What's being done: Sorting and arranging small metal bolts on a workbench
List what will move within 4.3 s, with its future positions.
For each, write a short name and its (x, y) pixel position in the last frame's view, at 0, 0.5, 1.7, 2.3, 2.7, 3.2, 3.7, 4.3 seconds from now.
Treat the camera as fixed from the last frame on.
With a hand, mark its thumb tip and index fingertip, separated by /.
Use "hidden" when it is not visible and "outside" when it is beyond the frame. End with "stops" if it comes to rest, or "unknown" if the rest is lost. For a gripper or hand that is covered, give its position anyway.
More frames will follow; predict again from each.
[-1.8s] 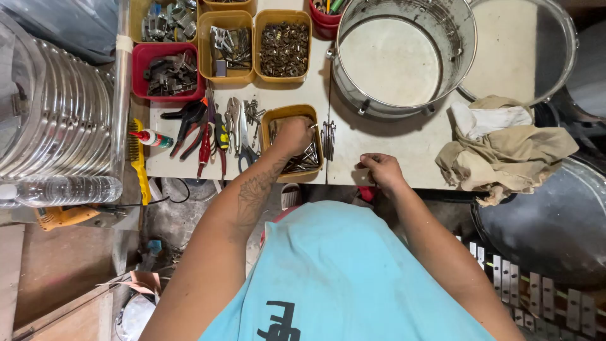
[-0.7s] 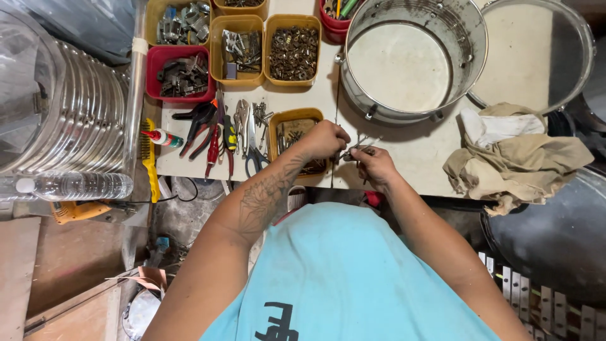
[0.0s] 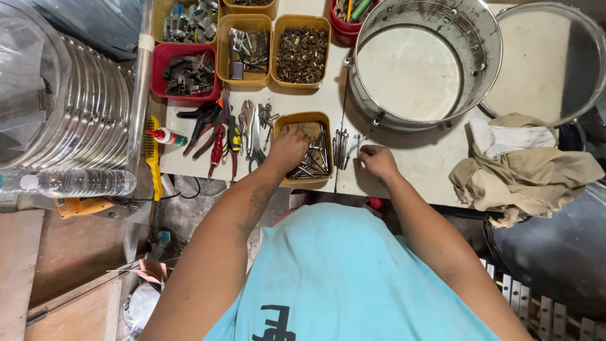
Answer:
bunch of long metal bolts: (361, 152) (364, 162) (367, 162) (388, 163) (397, 169) (391, 171) (394, 174) (394, 178)
left hand: (305, 147)/(305, 145) (307, 150)/(304, 149) (356, 163)/(360, 157) (320, 161)/(321, 155) (323, 164)/(316, 164) (326, 158)/(319, 162) (302, 134)/(298, 135) (322, 143)/(316, 142)
right hand: (358, 155)/(361, 151) (360, 151)/(359, 151) (392, 135)/(360, 143) (411, 139)/(382, 144) (417, 147)/(390, 150) (409, 149)/(385, 152) (411, 152)/(387, 155) (414, 155)/(389, 158)

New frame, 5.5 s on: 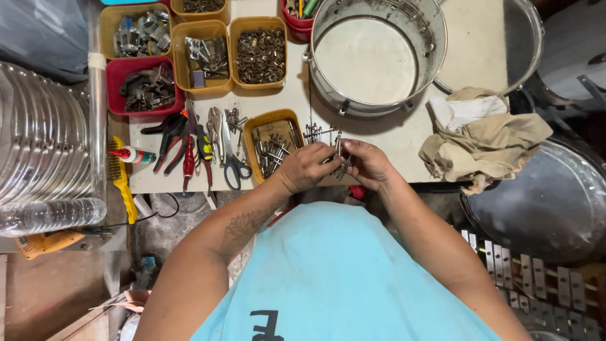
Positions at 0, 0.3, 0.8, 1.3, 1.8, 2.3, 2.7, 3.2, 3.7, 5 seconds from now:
left hand: (337, 166)/(338, 162) (330, 165)/(338, 164) (340, 165)/(340, 152) (336, 157)/(330, 144) (350, 162)/(346, 152) (328, 138)/(323, 135) (340, 136)/(337, 137) (339, 142)/(337, 140) (338, 142)/(334, 140) (344, 149)/(341, 146)
right hand: (343, 143)/(338, 143) (341, 150)/(341, 146) (343, 142)/(342, 137) (347, 138)/(341, 141) (372, 124)/(339, 138) (365, 129)/(338, 139) (346, 144)/(329, 151) (348, 138)/(334, 150) (339, 146)/(332, 147) (356, 128)/(332, 147)

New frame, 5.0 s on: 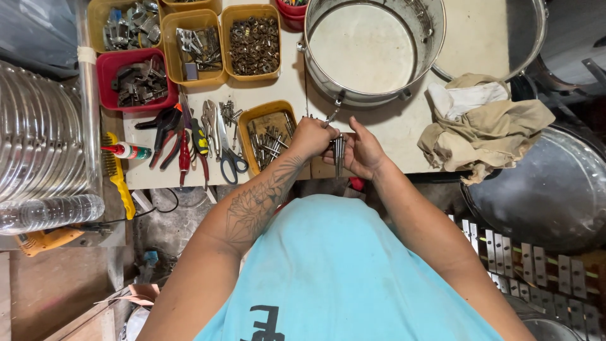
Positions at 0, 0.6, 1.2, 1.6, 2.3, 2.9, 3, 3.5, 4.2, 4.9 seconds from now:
bunch of long metal bolts: (338, 154) (333, 113) hidden hidden (315, 134) stops
left hand: (341, 140)/(338, 138) (339, 128)/(334, 128) (325, 122)/(323, 123) (328, 121)/(326, 127) (260, 148)/(257, 147) (280, 146)/(283, 142) (282, 139)/(284, 139) (291, 144)/(282, 113) (289, 136)/(288, 117) (286, 138)/(292, 126)
right hand: (353, 119)/(329, 138) (336, 148)/(337, 149) (357, 146)/(363, 149) (335, 133)/(342, 134) (327, 145)/(335, 140) (322, 141)/(325, 136) (322, 143)/(327, 138) (333, 154)/(342, 140) (330, 161)/(332, 140) (299, 168)/(304, 156)

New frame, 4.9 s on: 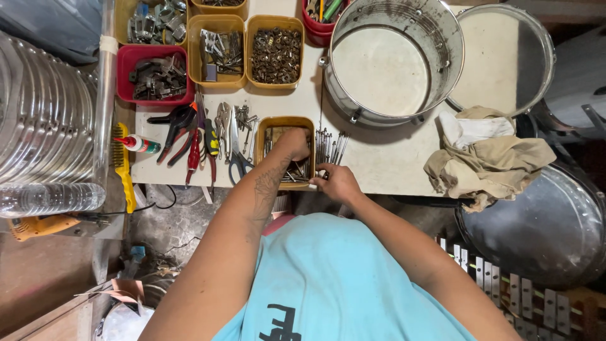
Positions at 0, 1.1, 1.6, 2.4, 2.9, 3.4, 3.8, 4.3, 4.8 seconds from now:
bunch of long metal bolts: hidden (345, 175) (358, 175) (362, 178) (358, 168) (351, 166) (349, 166) (356, 164) (364, 170)
left hand: (302, 149)/(308, 138) (303, 134)/(293, 118) (335, 138)/(332, 122) (347, 141)/(347, 130) (347, 146)/(345, 134) (351, 150)/(348, 135) (350, 150)/(346, 137) (345, 146)/(341, 134) (327, 134)/(327, 130)
right hand: (312, 180)/(317, 168) (339, 155)/(339, 155) (342, 152)/(342, 149) (341, 159)/(343, 165) (354, 148)/(346, 156) (372, 131)/(344, 143) (374, 129)/(345, 140) (373, 131)/(349, 141) (373, 139)/(360, 154)

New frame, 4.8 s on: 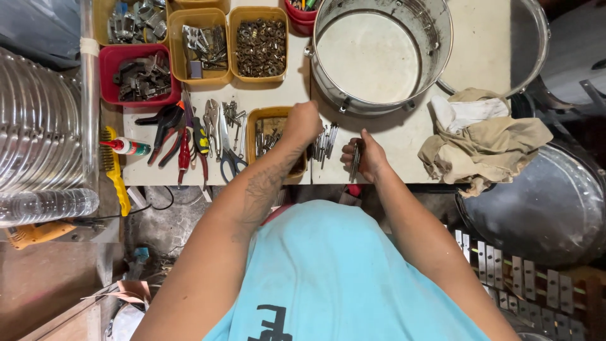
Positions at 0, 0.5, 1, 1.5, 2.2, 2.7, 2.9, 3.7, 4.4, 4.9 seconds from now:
bunch of long metal bolts: (356, 159) (350, 158) (351, 158) (335, 149) (334, 154) (350, 147) (363, 148) (375, 161) (390, 159) (372, 159)
left hand: (317, 125)/(316, 120) (299, 159)/(300, 146) (300, 130)/(299, 113) (328, 146)/(330, 123) (331, 153)/(334, 133) (319, 117)/(319, 105) (304, 119)/(302, 111) (323, 188)/(320, 188) (324, 172)/(321, 169) (294, 147)/(295, 140)
right hand: (363, 128)/(351, 144) (355, 126)/(344, 140) (368, 123)/(345, 136) (357, 113)/(329, 123) (354, 116)/(327, 127) (377, 111)/(347, 120) (385, 117)/(362, 123) (373, 138)/(370, 139) (385, 135)/(382, 135) (368, 135)/(363, 136)

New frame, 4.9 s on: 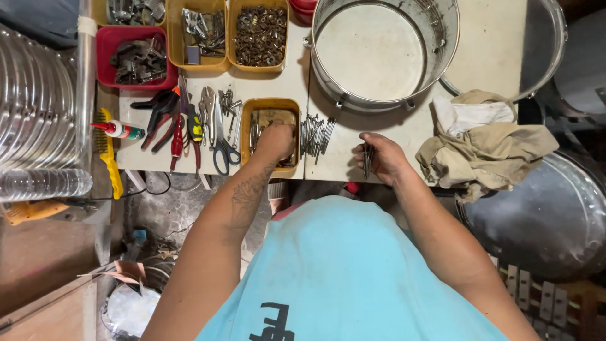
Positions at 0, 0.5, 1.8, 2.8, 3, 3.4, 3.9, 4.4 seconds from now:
bunch of long metal bolts: (367, 160) (342, 158) (372, 171) (366, 174) (367, 174) (361, 162) (376, 145) (372, 143)
left hand: (290, 142)/(292, 135) (292, 140)/(290, 132) (311, 151)/(310, 149) (276, 132)/(277, 131) (260, 126)/(263, 125) (271, 154)/(270, 151) (273, 160)/(271, 153) (276, 161)/(273, 156)
right hand: (364, 135)/(360, 135) (352, 131)/(337, 134) (363, 152)/(362, 150) (365, 151)/(364, 149) (365, 151)/(364, 150) (372, 142)/(360, 138) (370, 150)/(375, 135) (376, 148)/(383, 141)

